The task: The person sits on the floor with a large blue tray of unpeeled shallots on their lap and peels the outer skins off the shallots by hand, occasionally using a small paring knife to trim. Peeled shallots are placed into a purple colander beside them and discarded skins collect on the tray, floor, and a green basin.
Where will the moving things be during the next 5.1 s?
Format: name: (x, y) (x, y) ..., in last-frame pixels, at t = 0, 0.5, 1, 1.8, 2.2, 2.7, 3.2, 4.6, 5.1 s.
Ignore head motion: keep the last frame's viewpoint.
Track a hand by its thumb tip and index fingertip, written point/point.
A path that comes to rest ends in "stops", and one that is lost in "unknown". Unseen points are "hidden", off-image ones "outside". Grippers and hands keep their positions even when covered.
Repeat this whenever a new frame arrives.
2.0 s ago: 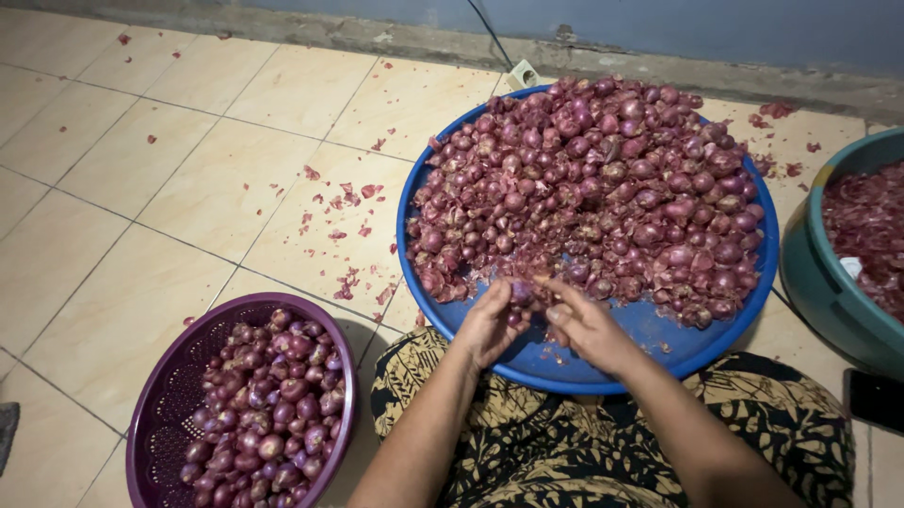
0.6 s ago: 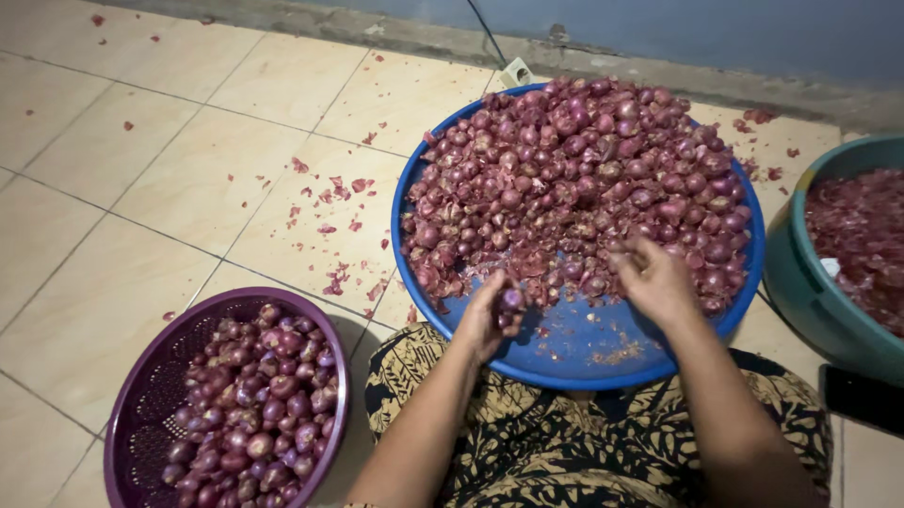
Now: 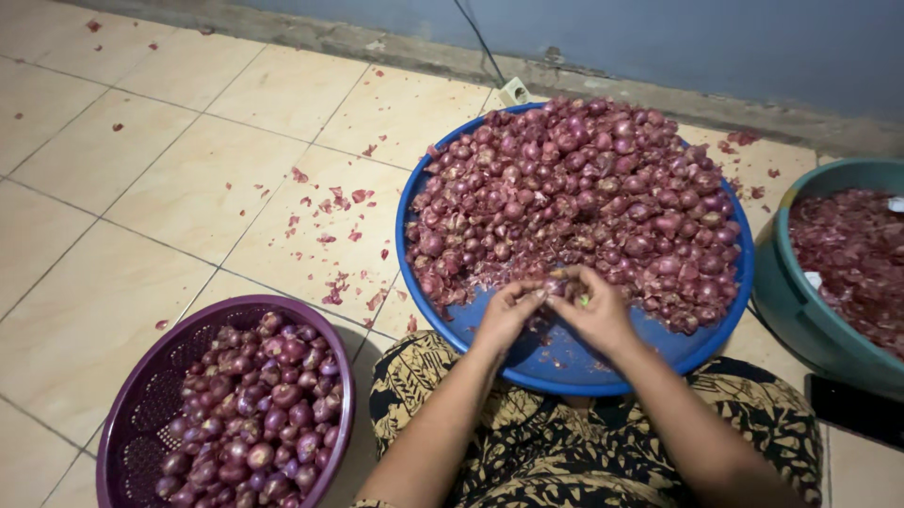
green-handled paring knife: (579, 294) (582, 297) (562, 303) (548, 300) (547, 304) (544, 303) (569, 309) (550, 304) (557, 300)
small red shallot: (554, 286) (552, 292) (539, 300) (527, 293) (527, 296) (526, 301) (541, 304) (526, 301) (533, 301)
left hand: (540, 293)/(543, 284) (545, 308)/(543, 288) (539, 307)/(537, 292) (525, 299)/(517, 285) (531, 306)/(519, 289) (538, 310)/(524, 295) (536, 303)/(539, 301) (521, 295)/(525, 290) (525, 299)/(523, 293)
right hand: (550, 300)/(557, 279) (557, 295)/(557, 279) (565, 312)/(552, 294) (552, 315)/(545, 286) (553, 318)/(549, 287) (553, 314)/(552, 291) (537, 320)/(545, 297) (553, 314)/(541, 290) (561, 308)/(549, 287)

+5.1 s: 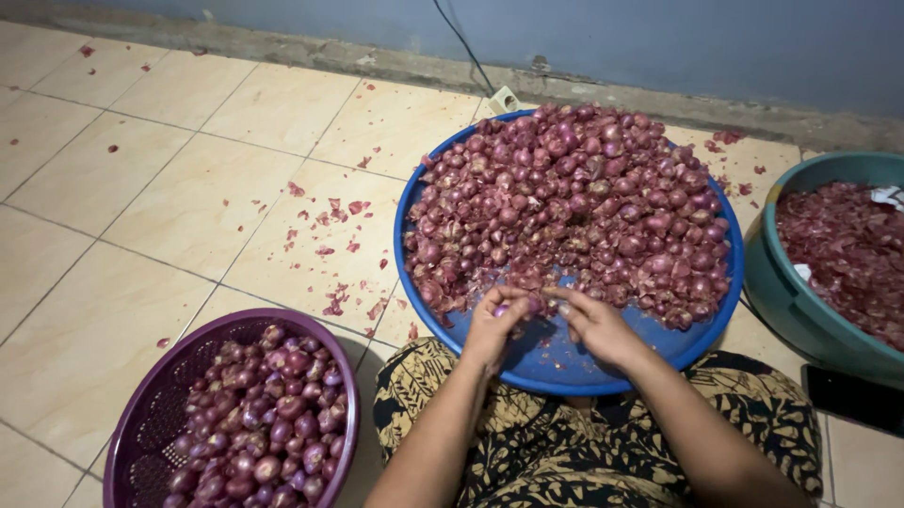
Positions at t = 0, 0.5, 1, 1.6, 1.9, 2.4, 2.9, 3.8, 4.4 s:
green-handled paring knife: (555, 302) (561, 290) (586, 290) (618, 288) (612, 291) (569, 297) (565, 301) (572, 294) (576, 295)
reddish-purple shallot: hidden hidden hidden hidden (475, 279) (530, 297) (529, 303) (540, 305) (534, 299)
clump of loose shallot skins: hidden (529, 298) (529, 298) (565, 337) (556, 345) stops
left hand: (524, 302)/(521, 296) (464, 300)/(465, 295) (392, 322)/(367, 296) (562, 347)/(554, 324) (484, 298)/(490, 281) (529, 302)/(532, 284) (530, 306)/(526, 293) (546, 324)/(536, 297) (529, 310)/(526, 289)
right hand: (559, 310)/(546, 289) (551, 302)/(544, 291) (579, 283)/(566, 270) (613, 279)/(604, 263) (606, 279)/(596, 267) (550, 301)/(547, 292) (544, 315)/(542, 292) (558, 295)/(553, 284) (556, 298)/(551, 296)

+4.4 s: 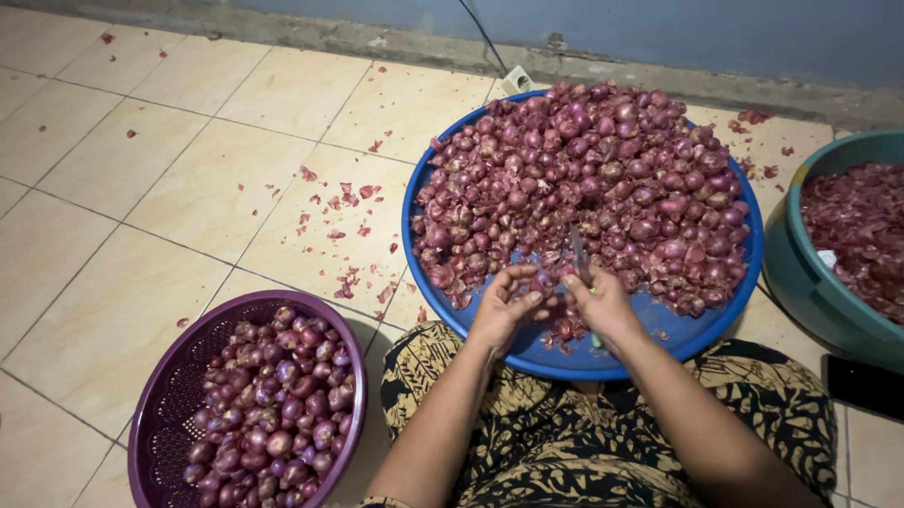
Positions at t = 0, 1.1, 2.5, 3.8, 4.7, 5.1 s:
green-handled paring knife: (586, 279) (562, 291) (553, 290) (555, 295) (569, 287) (563, 286)
right hand: (565, 282)/(560, 280) (563, 300)/(550, 280) (558, 299)/(551, 268) (560, 298)/(554, 285) (579, 284)/(570, 261) (568, 290)/(555, 269)

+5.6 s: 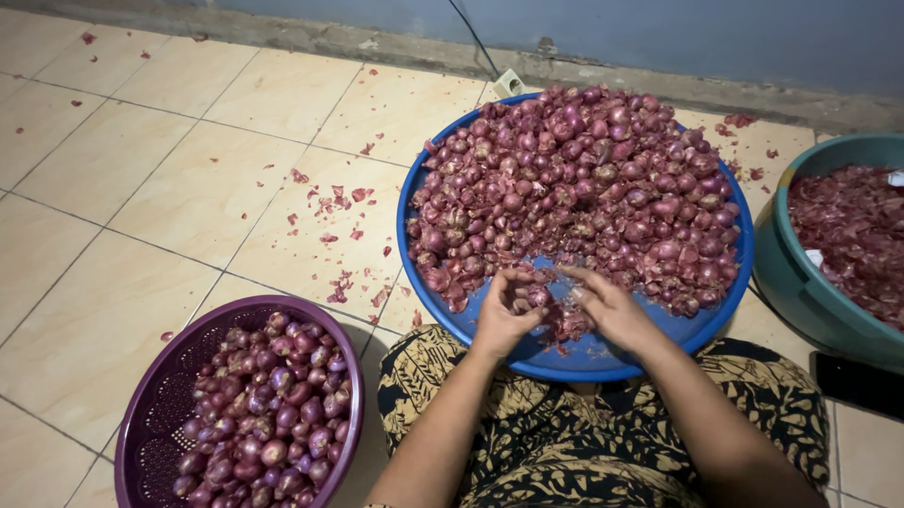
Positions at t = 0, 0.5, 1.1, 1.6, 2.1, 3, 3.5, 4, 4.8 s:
green-handled paring knife: (568, 288) (566, 286) (580, 275) (564, 277) (573, 275) (573, 274) (537, 284) (549, 281) (558, 265)
reddish-purple shallot: (538, 295) (538, 293) (484, 289) hidden hidden hidden hidden hidden hidden
small purple shallot: hidden hidden hidden hidden (509, 262) (530, 284) (521, 283) (528, 285) (535, 285)
left hand: (542, 310)/(526, 280) (536, 310)/(526, 276) (497, 300)/(487, 277) (364, 325)/(338, 294) (516, 269)/(514, 258) (518, 281)/(523, 270) (520, 287)/(512, 279) (521, 290)/(520, 277) (534, 290)/(532, 280)
right hand: (575, 293)/(562, 269) (577, 291)/(566, 271) (588, 284)/(581, 276) (572, 285)/(566, 271) (564, 281)/(563, 259) (556, 281)/(557, 264) (540, 292)/(536, 269) (551, 279)/(541, 270) (543, 279)/(545, 275)

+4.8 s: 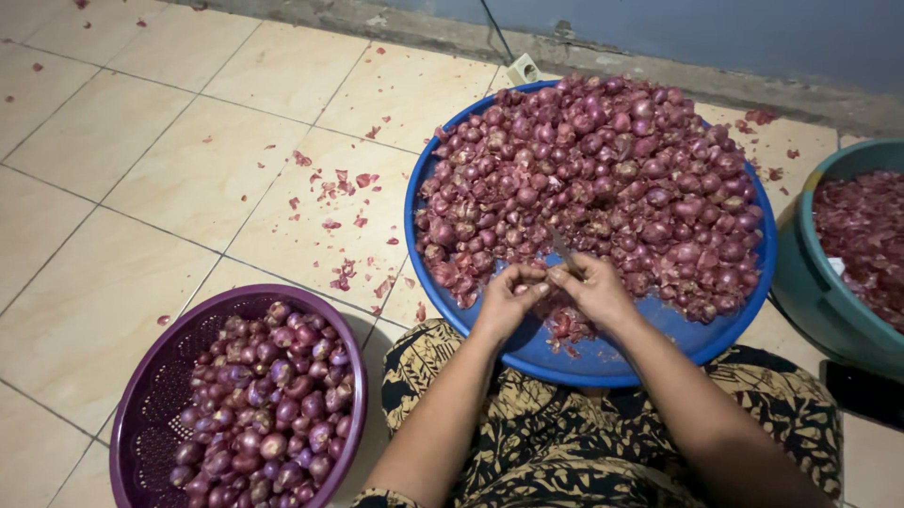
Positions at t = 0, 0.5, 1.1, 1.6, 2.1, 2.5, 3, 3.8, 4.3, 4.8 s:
green-handled paring knife: (569, 262) (562, 272) (560, 283) (552, 287) (558, 283) (554, 282) (578, 274) (583, 272) (567, 286) (576, 293)
small purple shallot: (545, 282) (539, 279) (543, 286) (536, 282) (535, 274) (532, 273) (524, 281) hidden hidden hidden
left hand: (544, 288)/(542, 277) (534, 284)/(529, 269) (540, 291)/(536, 282) (536, 290)/(522, 274) (525, 280)/(520, 266) (523, 279)/(522, 263) (516, 279)/(521, 269) (553, 294)/(553, 283) (541, 288)/(540, 271) (535, 287)/(536, 267)
right hand: (553, 277)/(556, 273) (565, 278)/(557, 263) (558, 287)/(550, 278) (554, 295)/(541, 279) (559, 296)/(546, 270) (561, 290)/(547, 268) (582, 276)/(582, 265) (563, 283)/(564, 281) (571, 292)/(558, 276) (558, 296)/(556, 270)

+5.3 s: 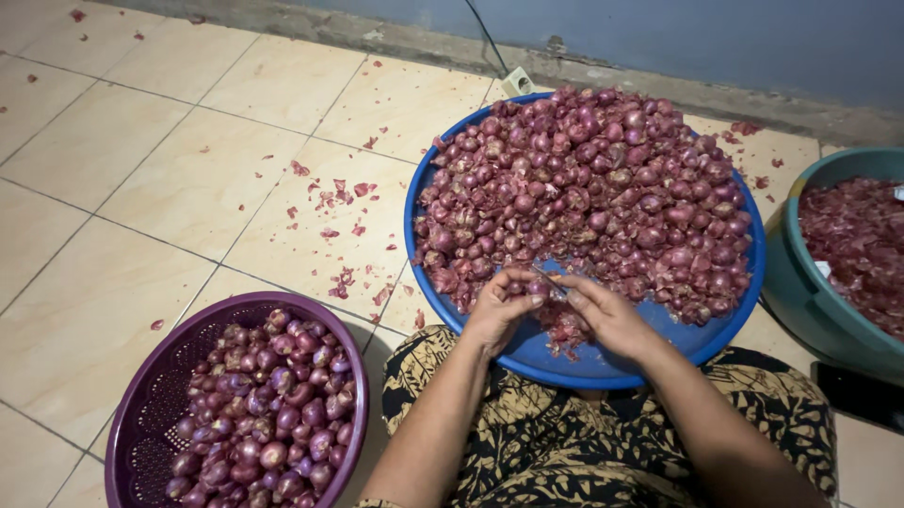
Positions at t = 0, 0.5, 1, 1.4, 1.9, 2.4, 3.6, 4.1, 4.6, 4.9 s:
green-handled paring knife: (559, 289) (551, 288) (548, 289) (564, 281) (562, 290) (562, 292) (557, 267) (507, 281) (560, 269) (586, 281)
small pinkish-red shallot: (538, 288) (533, 285) (533, 291) (539, 283) (536, 284) (541, 285) (492, 287) (476, 287) (524, 281) (484, 291)
left hand: (539, 298)/(533, 275) (535, 294)/(528, 279) (543, 298)/(531, 287) (529, 285)/(535, 272) (525, 281)/(536, 279) (538, 294)/(536, 272) (474, 260)/(488, 280) (440, 273)/(468, 266) (516, 279)/(519, 269) (493, 282)/(492, 275)
right hand: (570, 299)/(554, 281) (561, 303)/(554, 276) (561, 304)/(559, 280) (569, 293)/(559, 271) (564, 306)/(554, 282) (568, 306)/(555, 282) (556, 280)/(555, 259) (502, 296)/(502, 278) (533, 270)/(530, 265) (572, 287)/(576, 267)

